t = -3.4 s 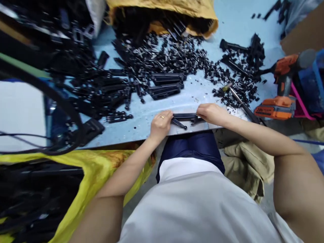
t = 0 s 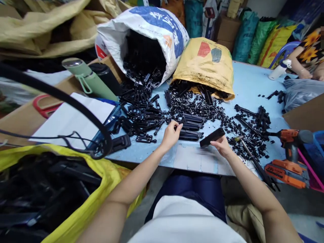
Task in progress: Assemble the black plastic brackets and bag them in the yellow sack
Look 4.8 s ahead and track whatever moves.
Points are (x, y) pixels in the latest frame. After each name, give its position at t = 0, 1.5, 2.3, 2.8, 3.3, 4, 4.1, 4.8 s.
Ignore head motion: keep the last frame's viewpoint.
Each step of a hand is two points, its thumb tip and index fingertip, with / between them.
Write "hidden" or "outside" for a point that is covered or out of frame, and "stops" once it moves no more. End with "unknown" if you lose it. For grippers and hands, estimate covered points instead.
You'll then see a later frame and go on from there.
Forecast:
black plastic bracket: (212, 138) (206, 148) (203, 149) (201, 157) (189, 153) (188, 155) (188, 155) (200, 155)
black forked plastic arm: hidden hidden hidden (249, 125) (208, 164) (207, 163) (207, 163) (214, 164)
left hand: (181, 124)/(178, 128) (196, 146)/(199, 138) (198, 146)/(201, 137) (197, 157)/(205, 151) (196, 157)/(201, 152) (201, 171)/(198, 154) (202, 168)/(198, 155) (215, 122)/(217, 122)
right hand: (210, 143)/(213, 134) (207, 147)/(201, 136) (200, 153)/(199, 137) (243, 121)/(242, 121) (212, 165)/(213, 161) (208, 167)/(212, 164) (208, 166)/(212, 163) (215, 166)/(218, 161)

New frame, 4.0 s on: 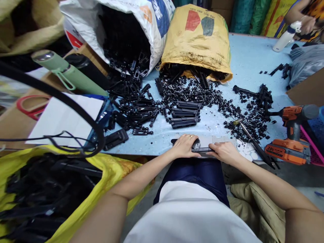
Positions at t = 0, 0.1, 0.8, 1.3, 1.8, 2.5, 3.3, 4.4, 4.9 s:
black plastic bracket: (185, 142) (185, 143) (197, 142) (197, 142) (197, 141) (200, 142) (216, 192) (179, 132) (179, 132)
black plastic bracket: hidden hidden hidden hidden hidden hidden hidden (215, 106) (209, 133)
black forked plastic arm: (207, 149) (206, 149) (213, 149) (215, 148) (215, 148) (217, 147) (231, 197) hidden hidden
left hand: (201, 157)/(197, 141) (202, 154)/(197, 142) (213, 107)/(215, 107) (189, 124)/(191, 125) (182, 135)/(184, 139) (194, 142)/(196, 138) (194, 182)/(207, 180) (142, 100)/(144, 96) (185, 130)/(181, 132)
right hand: (207, 153)/(212, 149) (207, 151)/(211, 148) (214, 151)/(217, 147) (225, 118)/(222, 115) (209, 138)/(209, 139) (207, 143)/(203, 141) (217, 178)/(204, 171) (206, 107)/(204, 103) (208, 134)/(205, 127)

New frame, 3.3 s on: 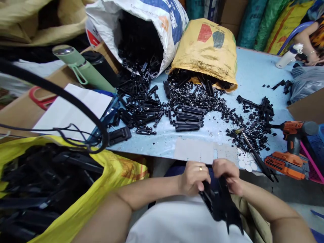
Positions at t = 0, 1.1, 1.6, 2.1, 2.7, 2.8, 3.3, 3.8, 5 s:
black plastic bracket: (217, 199) (182, 136) stops
black plastic bracket: hidden (217, 112) (210, 140) (206, 142) (200, 150) (204, 151) (201, 152) (193, 142) (188, 149)
black forked plastic arm: (248, 103) (248, 103) (248, 103) (248, 103) (248, 103) (250, 103) (246, 106) (232, 111) (206, 154)
left hand: (198, 187)/(208, 186) (148, 100)/(151, 97) (189, 134)/(185, 136) (201, 144)/(204, 136) (191, 152)/(190, 138) (193, 155)/(202, 145) (190, 151)/(201, 148) (186, 144)/(193, 140) (202, 159)/(197, 150)
right hand: (219, 185)/(204, 176) (211, 114)/(210, 110) (211, 140)/(207, 133) (208, 145)/(203, 133) (231, 109)/(233, 102) (243, 103)/(245, 96) (247, 106)/(243, 102) (229, 112)/(233, 111) (207, 155)/(210, 153)

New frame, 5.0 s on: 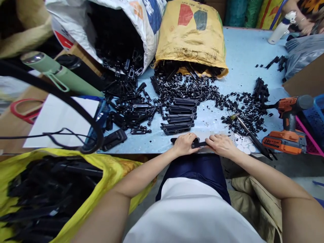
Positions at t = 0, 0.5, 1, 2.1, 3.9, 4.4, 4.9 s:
orange cordless drill: (288, 122) (288, 122) (288, 122) (288, 122) (291, 128) (291, 115) (238, 94)
black plastic bracket: (185, 141) (201, 140) (201, 140) (201, 139) (180, 135) stops
black forked plastic arm: (204, 144) (218, 147) (223, 146) (215, 146) hidden hidden hidden
left hand: (200, 149)/(195, 141) (217, 106)/(220, 107) (189, 120)/(192, 118) (188, 136)/(191, 133) (192, 127)/(180, 118) (201, 107)/(191, 101) (207, 112)/(197, 102)
right hand: (204, 145)/(208, 142) (220, 140)/(220, 137) (221, 111)/(219, 111) (214, 138)/(215, 142) (277, 111)/(282, 116) (268, 100)/(270, 101) unknown

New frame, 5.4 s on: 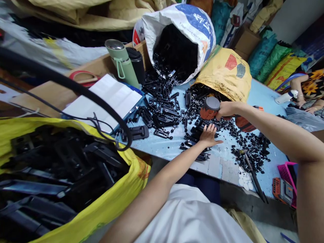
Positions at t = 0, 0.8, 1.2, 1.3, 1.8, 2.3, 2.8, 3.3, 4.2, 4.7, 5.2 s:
orange cordless drill: (228, 113) (221, 128) (212, 130) (214, 136) (221, 136) (247, 123) (244, 129) (242, 136) (261, 158) (270, 170) (283, 174)
left hand: (223, 142)/(216, 128) (216, 158)/(211, 140) (216, 158)/(210, 140) (216, 157)/(211, 140) (208, 160)/(207, 140) (203, 161)/(202, 141) (204, 162)/(202, 141) (204, 161)/(202, 141) (203, 162)/(202, 142) (202, 161)/(201, 142) (202, 160)/(201, 145)
right hand: (217, 120)/(217, 119) (209, 137)/(208, 132) (204, 141)/(205, 139) (203, 146)/(204, 144) (213, 141)/(212, 139) (234, 125)/(237, 125) (231, 133)/(233, 132) (230, 143)/(228, 140) unknown

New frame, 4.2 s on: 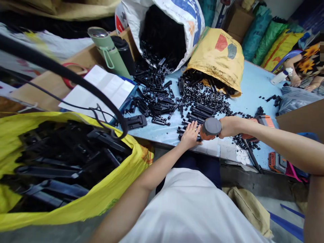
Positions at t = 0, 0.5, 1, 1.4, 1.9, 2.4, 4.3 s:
orange cordless drill: (256, 134) (265, 144) (278, 149) stops
bunch of black plastic brackets: (197, 122) (197, 122) (197, 122) (197, 122) (198, 124) (198, 129) hidden
bright yellow woven sack: (71, 169) (71, 169) (71, 169) (71, 169) (71, 169) (71, 169) (92, 185)
left hand: (202, 144)/(200, 126) (202, 144)/(199, 127) (201, 141)/(199, 129) (183, 132)/(183, 135) (194, 137)/(193, 142) (198, 129)/(193, 127) (15, 204)/(10, 179)

